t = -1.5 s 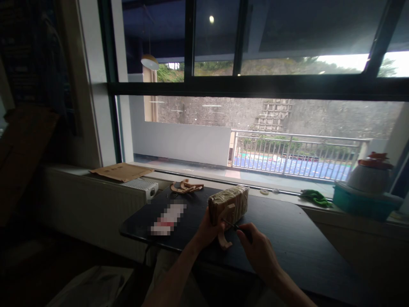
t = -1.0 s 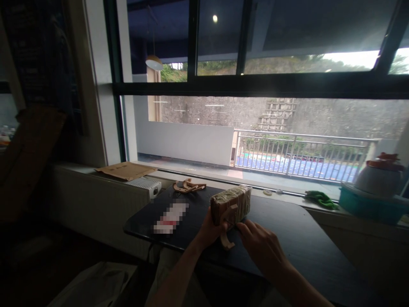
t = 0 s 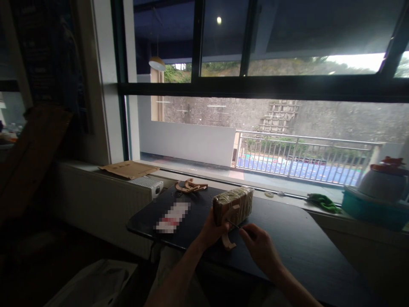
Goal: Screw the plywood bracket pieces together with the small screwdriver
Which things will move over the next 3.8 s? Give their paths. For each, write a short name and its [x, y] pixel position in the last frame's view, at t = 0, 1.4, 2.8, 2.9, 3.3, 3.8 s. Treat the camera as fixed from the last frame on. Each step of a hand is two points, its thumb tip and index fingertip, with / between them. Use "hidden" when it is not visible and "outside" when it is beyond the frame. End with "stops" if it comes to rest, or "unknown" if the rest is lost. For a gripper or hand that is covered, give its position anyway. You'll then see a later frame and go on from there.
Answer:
small black screwdriver: [239, 228] [247, 233] [253, 233] [254, 233] [262, 236] [276, 228]
plastic-wrapped wooden block with plywood brackets: [233, 210] [229, 210] [231, 224] [232, 223] [232, 223] [233, 214]
left hand: [230, 225]/[224, 207] [224, 214]/[216, 207] [232, 252]/[230, 224] [232, 253]/[230, 224] [221, 228]/[223, 227] [234, 235]/[228, 214]
right hand: [241, 229]/[241, 233] [242, 240]/[244, 230] [252, 236]/[247, 229] [251, 239]/[248, 228] [269, 243]/[263, 238] [275, 231]/[270, 231]

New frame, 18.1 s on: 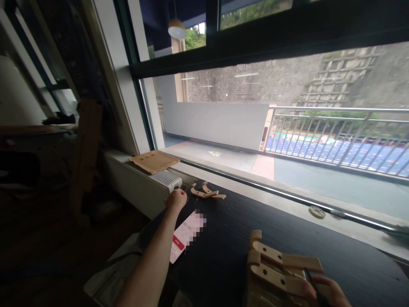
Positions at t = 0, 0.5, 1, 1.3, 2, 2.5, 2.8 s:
small black screwdriver: hidden hidden [323, 297] [314, 290] [313, 288] [313, 288] [315, 290]
plastic-wrapped wooden block with plywood brackets: hidden hidden [281, 291] [280, 295] [285, 298] stops
left hand: [186, 193]/[186, 195] [193, 193]/[189, 191] [232, 216]/[235, 214] [276, 248]/[287, 249] [282, 274]/[294, 285] [285, 277]/[294, 287] [284, 276]/[291, 286]

